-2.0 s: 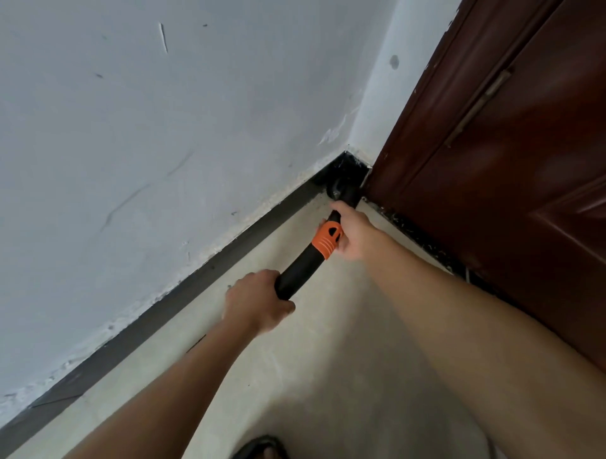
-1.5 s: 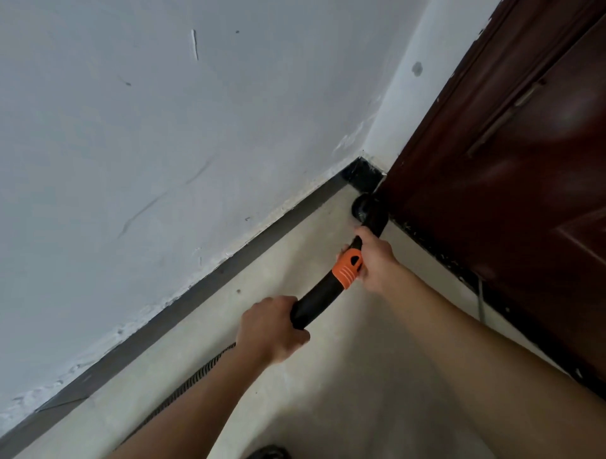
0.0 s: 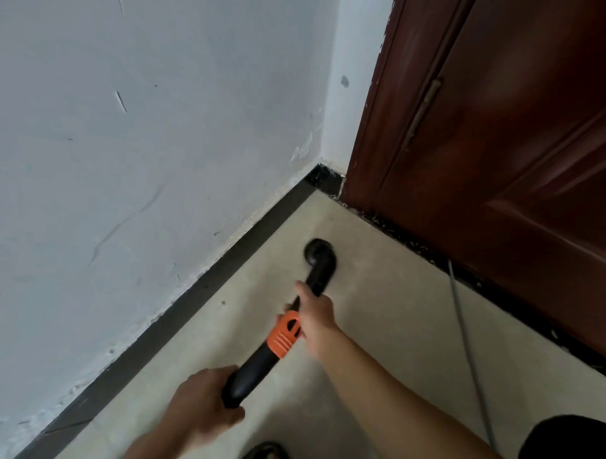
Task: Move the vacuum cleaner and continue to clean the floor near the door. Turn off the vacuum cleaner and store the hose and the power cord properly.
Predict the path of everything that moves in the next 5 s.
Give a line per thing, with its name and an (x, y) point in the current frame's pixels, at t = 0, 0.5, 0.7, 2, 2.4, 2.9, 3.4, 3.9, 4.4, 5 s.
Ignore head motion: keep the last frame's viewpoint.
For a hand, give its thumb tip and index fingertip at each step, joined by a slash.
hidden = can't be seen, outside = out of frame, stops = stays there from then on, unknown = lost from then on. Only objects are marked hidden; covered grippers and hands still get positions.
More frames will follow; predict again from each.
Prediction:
vacuum hose with black and orange handle and brush nozzle: (267, 356) (301, 298) (280, 268) (264, 340) outside outside outside hidden hidden hidden
left hand: (236, 411)/(232, 399) (271, 341)/(268, 332) (259, 311)/(254, 303) (244, 398)/(236, 392) outside outside unknown
right hand: (292, 286)/(292, 301) (324, 244)/(324, 255) (297, 215)/(299, 226) (284, 270)/(288, 284) (176, 368)/(183, 381) outside outside unknown

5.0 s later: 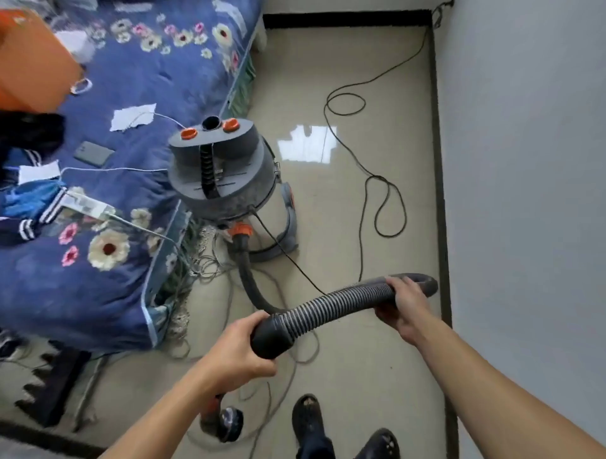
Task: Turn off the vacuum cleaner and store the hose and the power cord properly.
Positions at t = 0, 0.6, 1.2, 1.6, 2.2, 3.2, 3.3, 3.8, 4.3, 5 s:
vacuum hose with black and orange handle and brush nozzle: (270, 338) (196, 237) (186, 164) (186, 151) (200, 176) (201, 180) (200, 180) (198, 182) (200, 183) (193, 160)
left hand: (272, 369)/(279, 338) (200, 260)/(191, 243) (188, 168)/(182, 170) (197, 166)/(188, 163) (203, 188)/(191, 179) (196, 191)/(195, 186) (195, 192)/(194, 186) (195, 194)/(195, 189) (197, 196)/(196, 190) (193, 172)/(182, 167)
right hand: (385, 282)/(392, 278) (289, 205)/(294, 190) (252, 128)/(255, 115) (229, 107)/(228, 106) (174, 128)/(178, 134) (175, 133)/(178, 137) (173, 136)/(175, 137) (215, 120)/(229, 123) (216, 121)/(226, 120) (248, 128)/(237, 121)

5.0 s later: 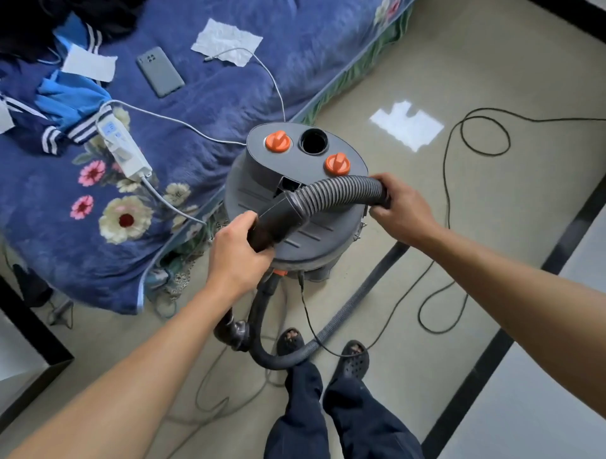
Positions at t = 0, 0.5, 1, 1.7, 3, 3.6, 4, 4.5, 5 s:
vacuum hose with black and orange handle and brush nozzle: (276, 220) (215, 102) (172, 170) (275, 262) (400, 277) (416, 229) (397, 201) (393, 219) (393, 219)
grey canister vacuum cleaner with orange knobs: (295, 196) (295, 196) (295, 196) (295, 196) (295, 196) (317, 189) (318, 177) (315, 183) (315, 183)
left hand: (266, 247)/(255, 240) (247, 144)/(236, 134) (219, 192)/(203, 193) (228, 118)/(237, 138) (260, 268)/(259, 283) (315, 266)/(320, 276) (320, 254)/(319, 266) (324, 266)/(328, 279) (506, 208)/(491, 208)
right hand: (375, 206)/(366, 183) (379, 187)/(390, 152) (378, 186)/(380, 203) (435, 237)/(435, 240) (411, 220)/(418, 231) (411, 215)/(409, 221) (385, 213)/(381, 218) (405, 238)/(398, 248) outside/(605, 301)

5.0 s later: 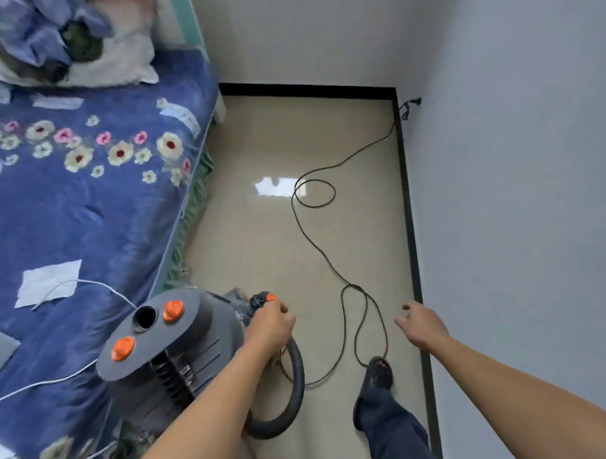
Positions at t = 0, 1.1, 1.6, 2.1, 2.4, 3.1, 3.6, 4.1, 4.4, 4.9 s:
black power cord with plug: (327, 260) (327, 260) (327, 260) (327, 260) (381, 88) (380, 99) (376, 85) (376, 22) (374, 16) outside
left hand: (289, 313)/(288, 312) (354, 45)/(351, 49) outside (381, 24)/(379, 26) (371, 56)/(370, 56) (368, 69)/(366, 70) (384, 59)/(382, 59) (405, 19)/(408, 23) outside outside
right hand: (398, 319)/(403, 309) (421, 77)/(424, 84) (419, 45)/(417, 49) (420, 60)/(416, 65) (422, 86)/(416, 87) (418, 97)/(409, 96) (384, 86)/(382, 86) (404, 20)/(397, 30) (377, 40)/(372, 37) outside/(358, 12)

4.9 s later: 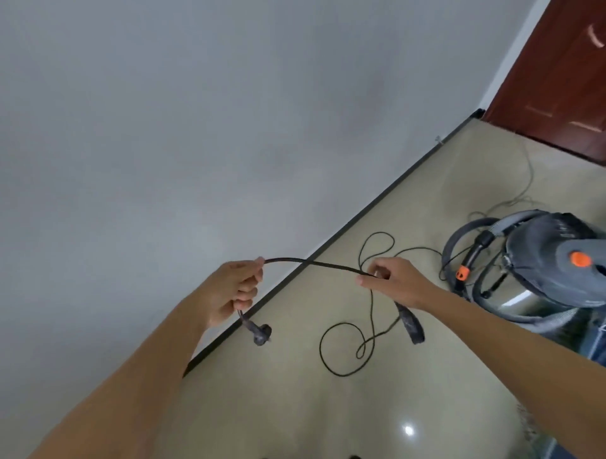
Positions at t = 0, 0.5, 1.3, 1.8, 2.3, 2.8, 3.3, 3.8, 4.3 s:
black power cord with plug: (369, 326) (434, 253) (413, 124) (444, 129) (517, 124) (452, 54) (484, 64) (546, 61) (568, 22)
left hand: (264, 262)/(255, 280) (235, 187)/(242, 197) (360, 90)/(353, 101) (396, 101)/(397, 108) (518, 95)/(521, 106) (452, 18)/(452, 20) (504, 58)/(500, 61) (585, 1)/(560, 8) (584, 25)/(581, 24)
right hand: (357, 276)/(373, 286) (484, 257)/(490, 278) (508, 201)/(528, 204) (555, 171)/(553, 182) (572, 90)/(582, 98) outside (548, 72)/(546, 85) outside outside

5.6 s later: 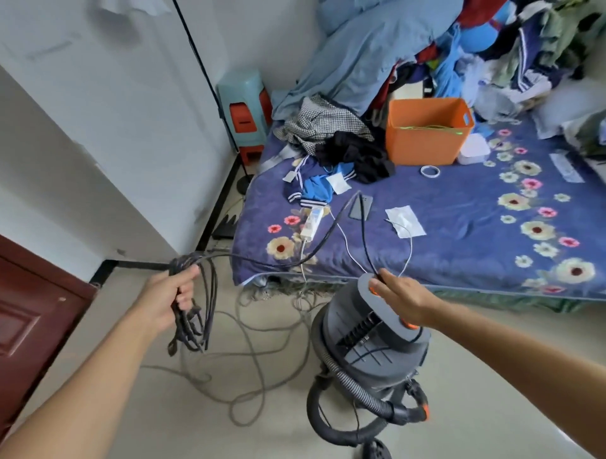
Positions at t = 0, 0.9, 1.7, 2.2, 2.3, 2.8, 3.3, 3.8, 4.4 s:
black power cord with plug: (194, 303) (266, 276) (264, 273) (265, 324) (265, 332) (277, 330) (355, 352) (380, 310) (395, 311)
left hand: (198, 269)/(195, 276) (271, 276)/(269, 280) (280, 257)/(269, 255) (283, 309)/(274, 307) (280, 311)/(273, 310) (300, 300)/(292, 301) (364, 328)/(360, 334) (384, 264)/(377, 270) (366, 303)/(366, 301)
right hand: (371, 281)/(386, 293) (314, 270)/(314, 283) (328, 356)/(317, 379) outside outside outside (392, 335)/(398, 354) (468, 325)/(444, 334) (417, 303)/(420, 304)

